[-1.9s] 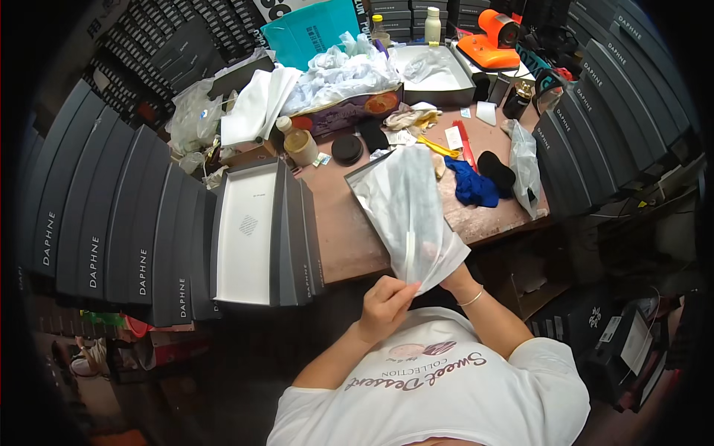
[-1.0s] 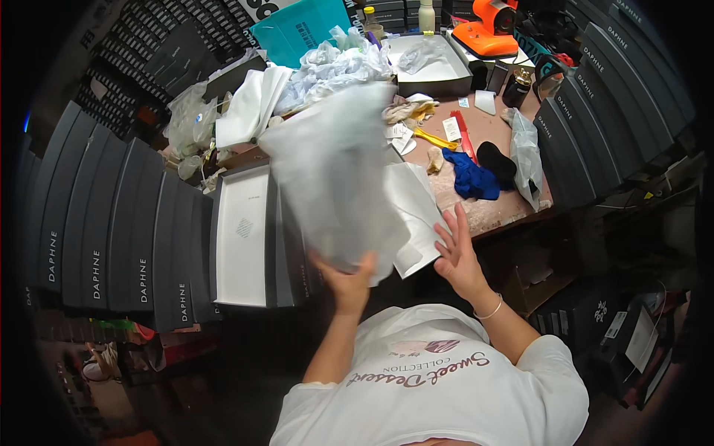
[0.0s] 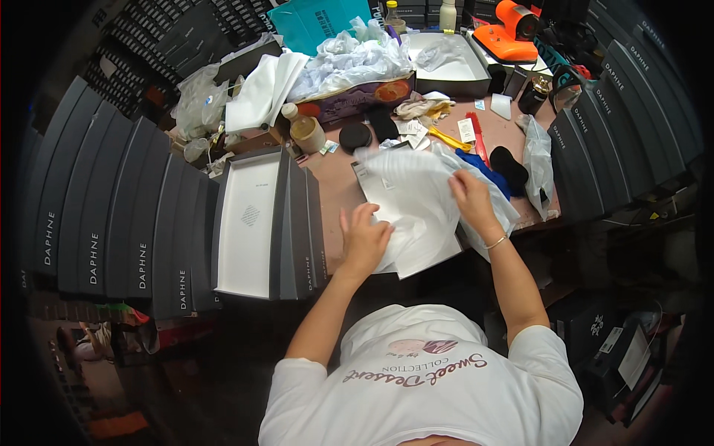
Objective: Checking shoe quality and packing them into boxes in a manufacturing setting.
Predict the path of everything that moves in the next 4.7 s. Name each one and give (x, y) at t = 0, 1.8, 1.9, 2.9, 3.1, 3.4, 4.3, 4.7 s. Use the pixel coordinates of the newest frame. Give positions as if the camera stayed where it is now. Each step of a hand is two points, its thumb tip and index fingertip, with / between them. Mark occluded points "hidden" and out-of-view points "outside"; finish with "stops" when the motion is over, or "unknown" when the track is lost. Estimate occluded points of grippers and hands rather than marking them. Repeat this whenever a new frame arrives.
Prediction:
shoe in translucent white bag: (489, 206) (489, 206) (489, 206) (495, 163) (399, 210) (391, 221) (430, 230) (400, 219)
striped white tissue paper: (411, 195) (423, 197) (425, 194) (438, 183) stops
left hand: (391, 224)/(386, 226) (364, 234)/(351, 216) (361, 235)/(348, 217) (440, 223)/(432, 188) (364, 210)/(396, 192) (350, 220)/(373, 203) (396, 234)/(419, 221) (357, 237)/(396, 223)
right hand: (452, 179)/(454, 178) (395, 239)/(385, 201) (394, 236)/(385, 205) (500, 238)/(511, 197) (474, 248)/(479, 205) (452, 252)/(450, 236) (458, 233)/(438, 219) (435, 246)/(428, 235)

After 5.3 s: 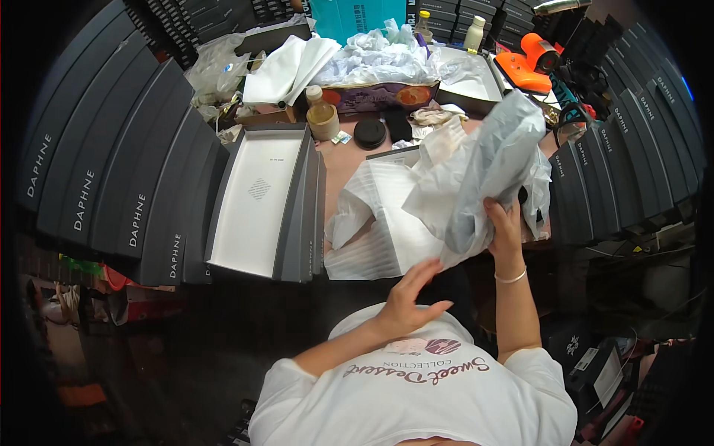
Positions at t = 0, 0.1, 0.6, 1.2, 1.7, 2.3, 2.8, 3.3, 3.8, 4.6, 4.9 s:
shoe in translucent white bag: (489, 173) (448, 182) (393, 191) (392, 203) stops
shoe in translucent white bag: (539, 190) (539, 190) (539, 190) (539, 190) (539, 190) (540, 181) (464, 191) (398, 225) (406, 237) (410, 215) (408, 216)
striped white tissue paper: (390, 217) (390, 217) (429, 194) (441, 194) (449, 197) (445, 194) (472, 187) (472, 187) (472, 187) (472, 187) (458, 194)
left hand: (442, 301)/(436, 267) (399, 297)/(401, 285) (392, 258)/(390, 239) (413, 225)/(406, 222) (409, 206)/(406, 197) (410, 216)/(407, 206) (430, 195)/(462, 203) (343, 251)/(369, 251) (358, 287)/(329, 229) (423, 217)/(403, 198) (433, 241)/(412, 205)
right hand: (480, 202)/(482, 178) (447, 206)/(444, 187) (396, 239)/(403, 210) (466, 195)/(468, 188) (540, 214)/(550, 198) (553, 176)/(552, 174) (491, 186)/(485, 155) (378, 275)/(365, 261) (459, 270)/(435, 250) (425, 238)/(433, 217) (462, 266)/(464, 254)

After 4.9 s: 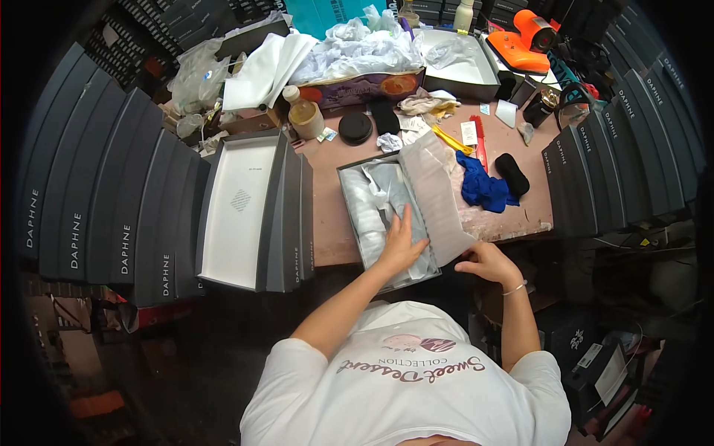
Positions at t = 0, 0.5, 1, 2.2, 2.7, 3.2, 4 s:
shoe in translucent white bag: (398, 214) (384, 197) hidden hidden hidden hidden hidden
gray shoebox base: (388, 223) (388, 223) (388, 223) (380, 250) (579, 207) hidden hidden
gray shoebox lid with white interior: (241, 209) (241, 209) (241, 209) (383, 237) (579, 125) hidden hidden
striped white tissue paper: (435, 201) (398, 203) (383, 253) hidden hidden hidden hidden
gray shoebox base: hidden hidden (290, 223) (290, 223) (290, 223) (290, 223) (298, 239)
gray shoebox lid with white interior: hidden hidden hidden (255, 228) (255, 228) (255, 228) (281, 200)
left hand: (426, 238)/(402, 201) (401, 209)/(406, 197) (400, 257)/(400, 231) (355, 259)/(358, 251) (516, 131)/(546, 131) (575, 235)/(584, 164) (271, 244)/(246, 235)
right hand: (454, 265)/(457, 252) (427, 260)/(410, 240) (340, 194)/(309, 179) (411, 251)/(409, 240) (558, 247)/(582, 249) unknown

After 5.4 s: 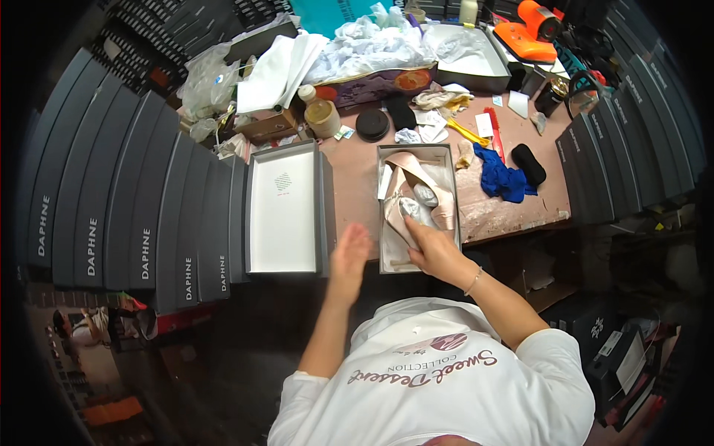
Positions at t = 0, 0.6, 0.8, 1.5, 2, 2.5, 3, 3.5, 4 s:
pink satin high-heeled shoe: (402, 212) (398, 248) (398, 246) (398, 261) (397, 265) (357, 194) (347, 200) stops
pink satin high-heeled shoe: (427, 182) (427, 182) (427, 182) (427, 182) (427, 182) (415, 176) (386, 287) (401, 283) (411, 268)
crumpled white paper wad: (411, 209) (415, 224) (433, 218) (388, 251) (373, 216) (357, 180) (349, 185) stops
left hand: (362, 242)/(353, 223) (367, 238)/(398, 227) (362, 236)/(398, 227) (397, 270)/(386, 250) (402, 278)/(391, 254) (374, 222)/(357, 195) (351, 249)/(384, 241) (385, 271)/(393, 255) (403, 257)/(398, 237)
right hand: (411, 252)/(407, 216) (422, 241)/(422, 210) (439, 241)/(436, 212) (404, 266)/(394, 248) (388, 255)/(389, 191) (427, 176)/(426, 167) (383, 296)/(380, 277) (405, 275)/(400, 259) (410, 255)/(419, 210)

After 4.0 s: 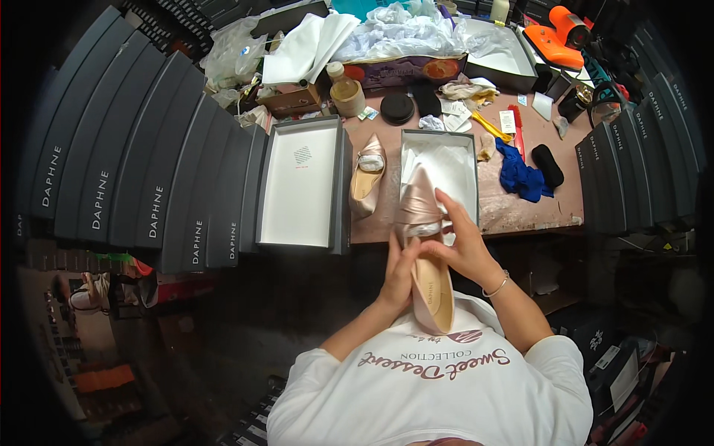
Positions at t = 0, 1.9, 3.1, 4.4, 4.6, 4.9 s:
pink satin high-heeled shoe: (368, 177) (406, 237) (400, 254) (387, 248) (394, 253) (393, 255)
pink satin high-heeled shoe: (427, 251) (458, 230) (453, 198) stops
small beige cleaning rag: (486, 148) (486, 148) (486, 148) (449, 62) (466, 104) (426, 60)
clear plastic bottle with white cap: (344, 87) (344, 87) (344, 87) (405, 60) (447, 73) (383, 65)
left hand: (419, 240)/(415, 220) (369, 213)/(425, 222) (381, 219)/(414, 212) (370, 216)/(405, 208) (378, 218)/(414, 212) (379, 219)/(412, 213)
right hand: (426, 239)/(439, 194) (477, 224)/(436, 223) (492, 145)/(500, 148) (437, 58)/(440, 52) (472, 92)/(464, 91) (419, 59)/(421, 51)

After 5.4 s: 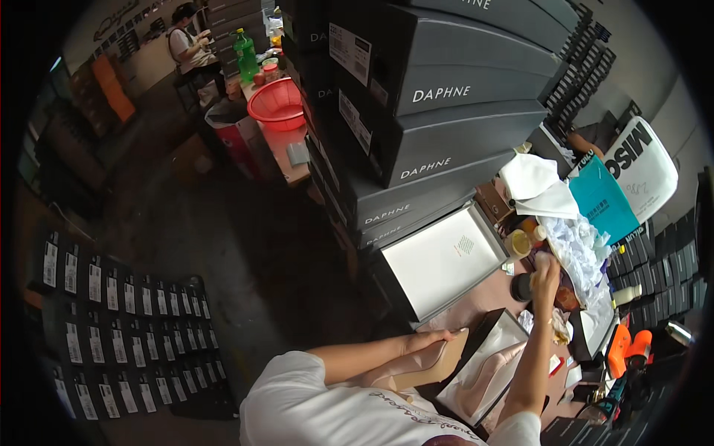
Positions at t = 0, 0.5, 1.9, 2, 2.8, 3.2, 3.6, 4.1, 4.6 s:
pink satin high-heeled shoe: (426, 361) (399, 382) (425, 363) (462, 329) (487, 315) (487, 315) (487, 315) (487, 315) (523, 392)
pink satin high-heeled shoe: (494, 377) (494, 377) (497, 364) (487, 368) (434, 370) (417, 382) (412, 381) (455, 331) (476, 306)
crumpled white paper wad: hidden hidden hidden hidden (497, 310) (497, 310) (497, 310) (497, 310) (527, 387)
small beige cleaning rag: (542, 261) hidden hidden hidden hidden hidden hidden (548, 317) hidden
left hand: (452, 335)/(463, 349) (433, 362)/(446, 356) (469, 348)/(474, 342) (502, 336)/(510, 305) (461, 344)/(474, 364) (442, 358)/(448, 384) (436, 351)/(446, 375) (466, 292)/(492, 302) (464, 322)/(476, 296)
right hand: (539, 265)/(542, 258) (435, 381)/(437, 380) (484, 375)/(493, 367) (485, 383)/(489, 379) (472, 399)/(472, 393) (432, 388)/(441, 388) (435, 386)/(442, 385) (483, 355)/(481, 341) (510, 418)/(515, 417)

